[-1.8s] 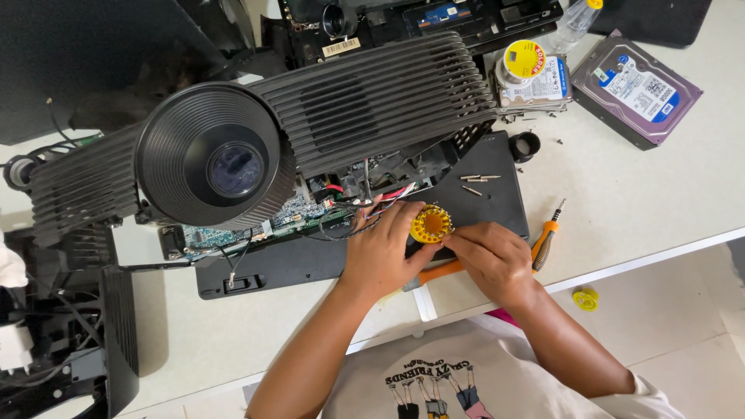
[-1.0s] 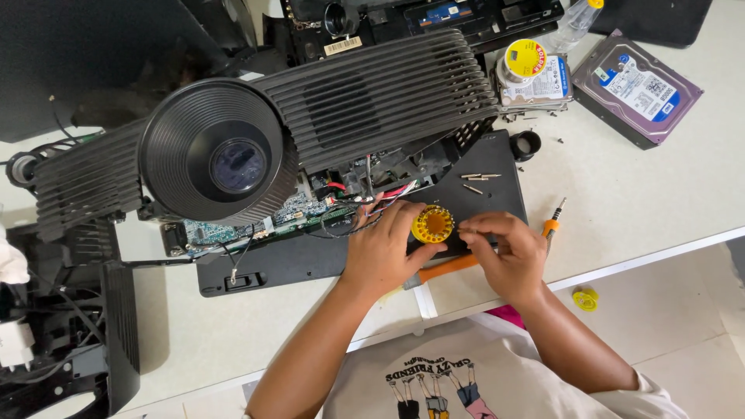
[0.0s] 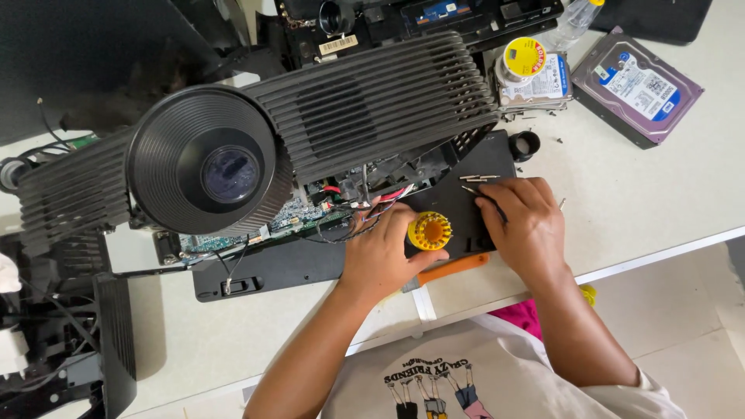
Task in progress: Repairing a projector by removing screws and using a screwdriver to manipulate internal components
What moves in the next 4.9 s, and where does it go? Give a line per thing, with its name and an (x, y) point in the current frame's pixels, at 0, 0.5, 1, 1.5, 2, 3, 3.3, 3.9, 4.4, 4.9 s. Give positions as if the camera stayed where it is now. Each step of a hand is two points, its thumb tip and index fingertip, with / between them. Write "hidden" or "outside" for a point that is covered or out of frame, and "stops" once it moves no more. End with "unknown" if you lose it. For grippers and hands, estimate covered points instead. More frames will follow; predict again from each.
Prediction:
metal screwdriver bit: (469, 190) (464, 195) (457, 220) (451, 228) hidden hidden hidden hidden hidden hidden
metal screwdriver bit: (469, 177) (469, 177) (469, 177) (469, 177) (469, 177) (459, 230) (457, 230) hidden hidden hidden
metal screwdriver bit: (491, 177) (491, 177) (491, 177) (491, 177) (491, 177) (491, 177) (491, 177) (487, 178) (487, 193) (454, 231)
left hand: (448, 250)/(416, 211) (428, 254)/(429, 199) (436, 243)/(428, 201) stops
right hand: (481, 195)/(485, 190) (471, 196)/(476, 195) (476, 226)/(471, 220) (455, 226)/(454, 224) (482, 189)/(481, 170) (472, 228)/(463, 228) (462, 232)/(462, 218) (497, 182)/(494, 167) (490, 189)/(488, 189) (458, 234)/(458, 218)

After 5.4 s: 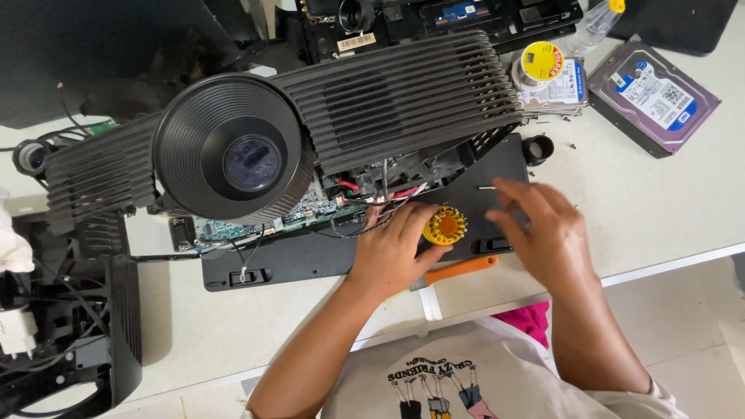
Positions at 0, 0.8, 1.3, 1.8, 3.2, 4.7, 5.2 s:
yellow screwdriver bit holder: (445, 226) (444, 225) (442, 225) (440, 225) (440, 231) (597, 160) (589, 161)
metal screwdriver bit: (487, 187) (462, 233) hidden hidden hidden hidden hidden
left hand: (450, 242)/(436, 206) (446, 242)/(436, 202) (449, 239)/(434, 201) (453, 242)/(433, 203) (403, 253)/(433, 210) (495, 389)/(544, 361) unknown
right hand: (490, 210)/(495, 184) (475, 235)/(462, 244) (456, 233)/(462, 220) (476, 226)/(472, 226) (467, 238)/(461, 242) (578, 178)/(628, 150) (578, 188)/(586, 191)

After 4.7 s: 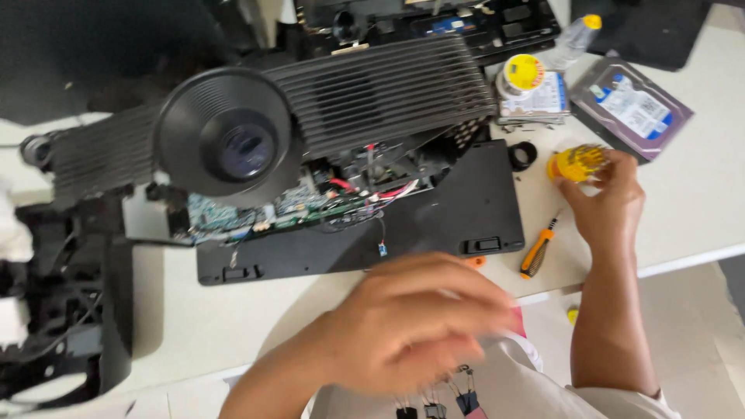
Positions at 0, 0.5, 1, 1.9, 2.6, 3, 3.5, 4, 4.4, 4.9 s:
orange and black screwdriver: (539, 249) (539, 249) (523, 258) (522, 226) (518, 228) (507, 212) (471, 201) (456, 199) (453, 197) (438, 194)
right hand: (559, 182)/(605, 155) (559, 189)/(566, 192) (545, 236)/(531, 232) (493, 232)/(500, 218) (492, 228)/(502, 219) (486, 214)/(489, 204) (454, 205)/(478, 183) (451, 205)/(475, 187) (450, 204)/(470, 187) (443, 205)/(455, 173)

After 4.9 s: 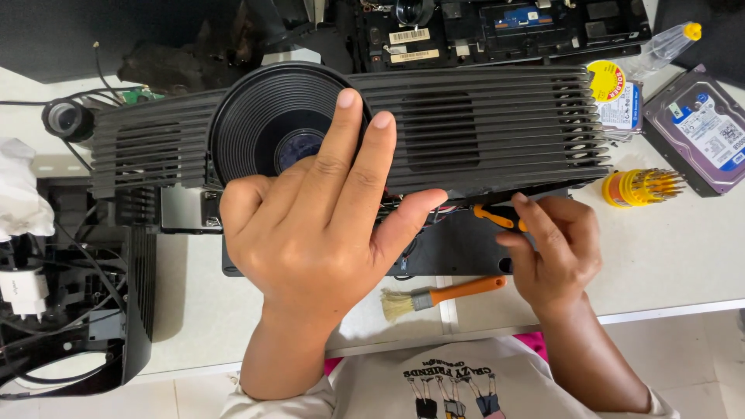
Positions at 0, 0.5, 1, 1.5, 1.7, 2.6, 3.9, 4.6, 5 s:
orange and black screwdriver: (498, 215) (489, 213) (488, 209) (462, 209) (478, 209) (490, 208) (493, 212) (499, 213) (500, 214)
right hand: (504, 230)/(524, 198) (484, 230)/(511, 212) (495, 219)/(515, 211) (457, 234)/(453, 233) (478, 233)/(492, 219) (505, 222)/(518, 213) (502, 231)/(521, 214) (519, 224)/(524, 220) (520, 229)/(528, 225)

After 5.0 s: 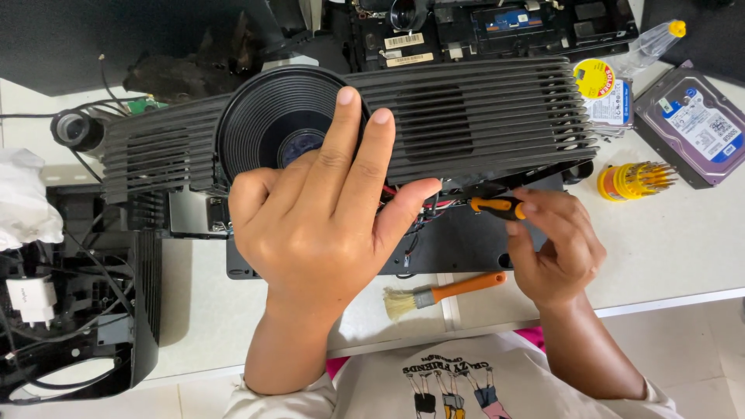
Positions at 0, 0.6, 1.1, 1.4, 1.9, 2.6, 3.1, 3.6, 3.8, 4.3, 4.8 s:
orange and black screwdriver: (496, 206) (499, 213) (502, 209) (501, 211) (508, 207) (507, 209) (518, 209) (508, 209) (507, 210) (507, 210) (500, 209)
right hand: (515, 220)/(523, 216) (507, 229)/(523, 228) (521, 223)/(533, 219) (513, 224)/(527, 222) (544, 218)/(538, 211) (522, 219)/(540, 206) (544, 220)/(549, 205) (531, 221)/(535, 205) (531, 222)/(534, 206) (529, 220)/(532, 206) (524, 221)/(521, 207)

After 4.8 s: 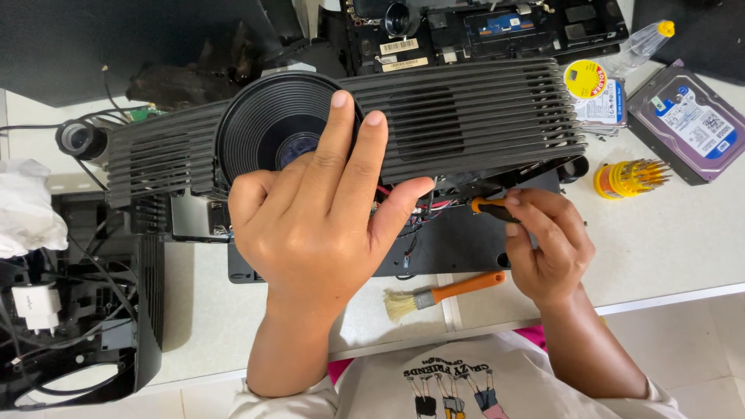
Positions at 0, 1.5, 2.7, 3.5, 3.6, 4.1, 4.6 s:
orange and black screwdriver: (494, 207) (485, 207) (505, 208) (507, 204) (507, 203) (526, 201) (522, 206)
right hand: (518, 219)/(515, 205) (501, 223)/(512, 207) (533, 220)/(529, 213) (521, 215)/(537, 201) (528, 214)/(543, 199) (545, 207)/(558, 196) (537, 212)/(551, 198)

